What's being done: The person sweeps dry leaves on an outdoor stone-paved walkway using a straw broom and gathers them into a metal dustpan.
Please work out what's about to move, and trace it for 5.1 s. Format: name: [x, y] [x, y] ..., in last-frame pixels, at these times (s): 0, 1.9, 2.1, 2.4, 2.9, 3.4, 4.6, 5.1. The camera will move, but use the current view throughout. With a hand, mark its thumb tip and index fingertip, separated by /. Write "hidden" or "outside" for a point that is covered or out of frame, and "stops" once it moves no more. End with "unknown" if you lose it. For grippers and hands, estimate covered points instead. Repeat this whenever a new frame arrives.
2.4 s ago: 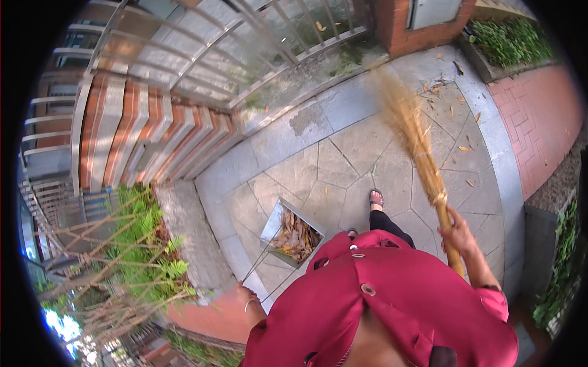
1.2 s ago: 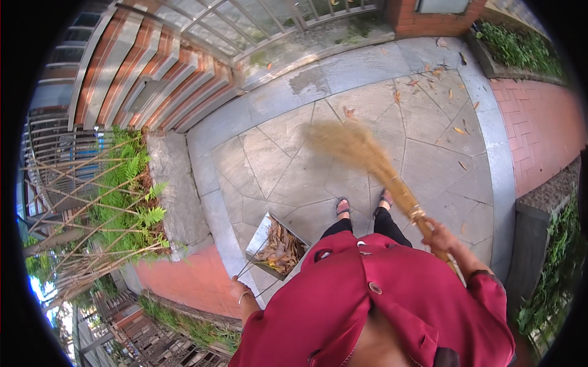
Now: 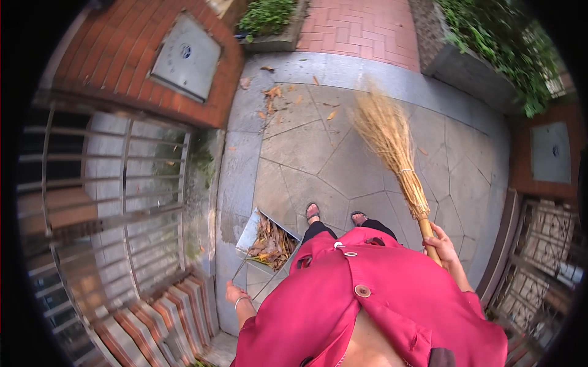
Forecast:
straw broom with bamboo handle: [406, 176] [393, 230] [462, 246] [440, 218] [425, 125] [380, 62] outside [380, 12]
metal dustpan with long wire handle: [267, 242] [250, 209] [252, 194] [255, 191] [260, 178] [279, 141] hidden hidden
left hand: [228, 281]/[233, 288] [176, 211]/[175, 225] [165, 215]/[166, 227] [164, 213]/[164, 225] [199, 187]/[199, 198] [211, 164]/[214, 171] unknown
right hand: [426, 240]/[428, 223] [378, 315]/[393, 289] [437, 286]/[451, 275] [416, 255]/[429, 243] [426, 184]/[435, 167] [412, 107]/[408, 95] [382, 8]/[377, 4] [419, 21]/[403, 18]

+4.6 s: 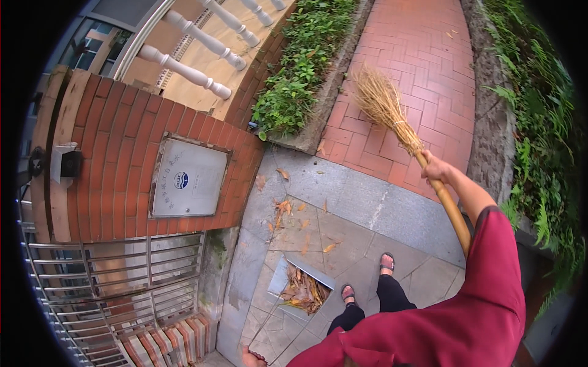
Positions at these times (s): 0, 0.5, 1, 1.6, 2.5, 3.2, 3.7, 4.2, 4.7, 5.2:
straw broom with bamboo handle: [406, 136] [400, 226] [373, 228] [335, 262] [319, 349] [280, 365] [249, 353] [252, 341] [292, 307] [290, 313]
metal dustpan with long wire handle: hidden hidden [268, 284] [252, 294] [236, 314] [233, 311] [230, 324] [230, 318] [235, 304] [246, 320]
small pile of dry leaves: [283, 213] [283, 213] [283, 213] [283, 213] [283, 213] [283, 213] [217, 306] [218, 291] [238, 259] [255, 237]
right hand: [423, 176]/[421, 153] [437, 274]/[427, 244] [393, 281]/[395, 254] [352, 316]/[360, 289] outside outside outside outside/[269, 364] [292, 339]/[307, 325] [329, 364]/[325, 342]

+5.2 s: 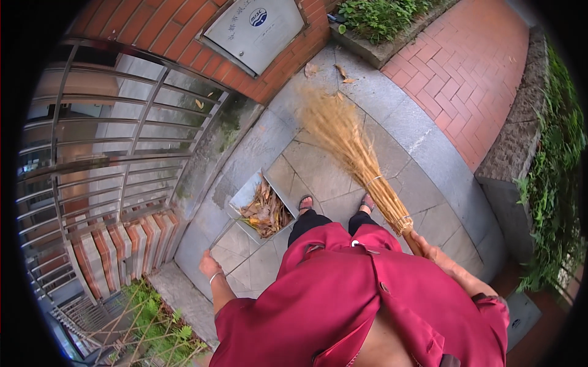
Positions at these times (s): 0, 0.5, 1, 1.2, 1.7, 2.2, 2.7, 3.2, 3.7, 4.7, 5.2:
straw broom with bamboo handle: [379, 186] [403, 168] [346, 176] [355, 154] [417, 129] [396, 99] [381, 94] [394, 131] [330, 168] [331, 135] [337, 173]
metal dustpan with long wire handle: [262, 208] [282, 236] [279, 232] [278, 227] [270, 202] [274, 143] [277, 105] [274, 98] [268, 107] [259, 103] [253, 111]
small pile of dry leaves: [323, 104] [330, 98] [332, 99] [332, 99] [332, 99] [332, 99] [332, 99] [332, 99] [277, 98] hidden hidden
left hand: [207, 251]/[211, 257] [234, 275]/[239, 279] [239, 282]/[245, 288] [238, 282]/[244, 288] [231, 237]/[234, 244] [251, 155]/[248, 164] [262, 114]/[258, 121] [259, 102]/[254, 106] [260, 95]/[254, 98] [256, 99]/[252, 103] [247, 116]/[242, 121]
right hand: [417, 258]/[417, 228] [440, 219]/[437, 193] [387, 206]/[376, 184] [389, 191]/[383, 168] [457, 202]/[456, 177] [421, 172]/[425, 152] [408, 157]/[411, 138] [392, 237]/[405, 213] [342, 251]/[353, 238] [378, 201]/[380, 178] [357, 285]/[368, 274]

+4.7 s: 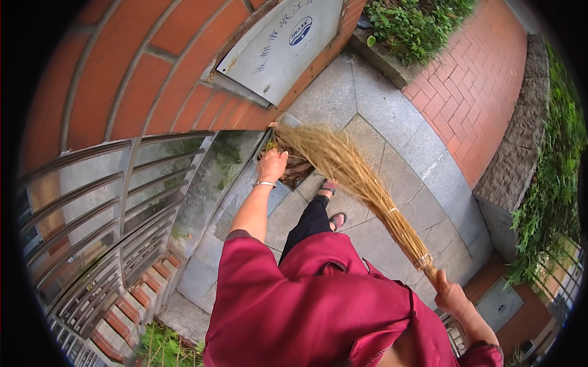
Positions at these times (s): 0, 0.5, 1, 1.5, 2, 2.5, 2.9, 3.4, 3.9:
straw broom with bamboo handle: [390, 216] [404, 265] [399, 284] [387, 258] [404, 257] [400, 246] [385, 223] [386, 248] [357, 261]
metal dustpan with long wire handle: [289, 158] [284, 172] [294, 195] [288, 196] [285, 192] [282, 188] [280, 185] [277, 185] [270, 196]
small pile of dry leaves: hidden hidden [296, 193] [289, 192] [286, 188] [283, 184] [281, 182] [278, 182] [272, 196]
left hand: [286, 154]/[277, 156] [278, 180]/[270, 184] [271, 201]/[263, 203] [269, 200]/[261, 201] unknown
right hand: [442, 295]/[442, 274] [430, 351]/[436, 343] [393, 362]/[400, 354] [379, 329]/[386, 319] [395, 341]/[405, 324] [404, 331]/[414, 310] [397, 295]/[403, 281] [401, 335]/[409, 317] [391, 339]/[396, 321]

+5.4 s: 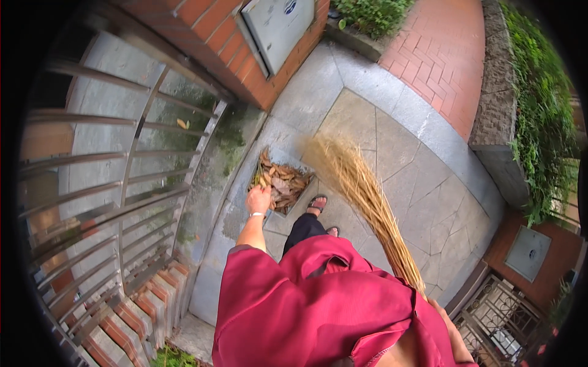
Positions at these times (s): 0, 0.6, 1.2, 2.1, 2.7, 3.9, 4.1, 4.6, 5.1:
straw broom with bamboo handle: [388, 234] [433, 178] [491, 105] [498, 49] [510, 57] [491, 9] [494, 15] [496, 12] [486, 12]
metal dustpan with long wire handle: [281, 182] [311, 148] [379, 90] [427, 42] [455, 17] outside outside outside outside
small pile of dry leaves: [283, 181] [312, 147] [380, 92] [428, 44] [456, 18] outside outside outside outside
left hand: [269, 186]/[263, 191] [278, 160]/[270, 168] [342, 97]/[338, 108] [424, 45]/[428, 52] [454, 2]/[459, 7] outside outside outside outside
right hand: [420, 313]/[424, 298] [445, 247]/[444, 233] [503, 149]/[501, 141] [505, 69]/[504, 67] [521, 75]/[517, 71] [499, 22]/[497, 19] [511, 30]/[506, 27] [503, 21]/[502, 23] outside/[486, 3]

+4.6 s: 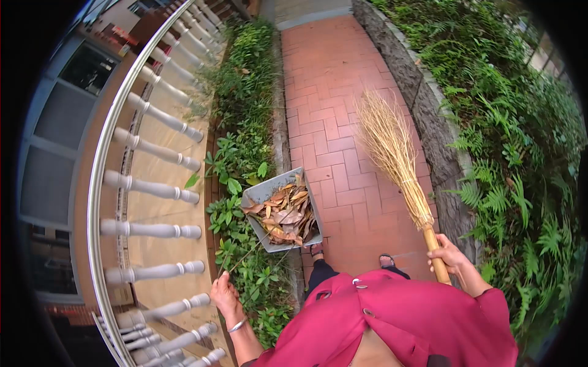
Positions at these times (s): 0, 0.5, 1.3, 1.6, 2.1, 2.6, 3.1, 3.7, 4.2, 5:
straw broom with bamboo handle: [413, 193] [371, 314] [376, 199] [371, 220] [330, 157] [355, 122] [353, 53] [357, 51] [375, 80] [362, 34]
metal dustpan with long wire handle: [282, 210] [300, 172] [304, 160] [292, 135] [281, 102] [265, 87] [272, 91] [283, 99] [290, 119] [340, 132]
small pile of dry leaves: [286, 213] [301, 175] [302, 162] [291, 138] [281, 104] [266, 89] [273, 93] [284, 100] [291, 120] [343, 132]
left hand: [224, 273]/[226, 283] [251, 182]/[244, 191] [215, 153]/[214, 158] [216, 131]/[215, 136] [211, 100]/[207, 105] [206, 98]/[204, 102] [205, 103]/[205, 106] [224, 132]/[226, 136] [248, 149]/[252, 153] [314, 164]/[322, 160]
right hand: [429, 255]/[432, 237] [338, 366]/[344, 362] [359, 241]/[361, 238] [342, 275]/[350, 268] [312, 191]/[318, 190] [340, 150]/[345, 152] [357, 74]/[359, 76] [370, 67]/[372, 68] [414, 82]/[398, 77] [397, 28]/[384, 29]

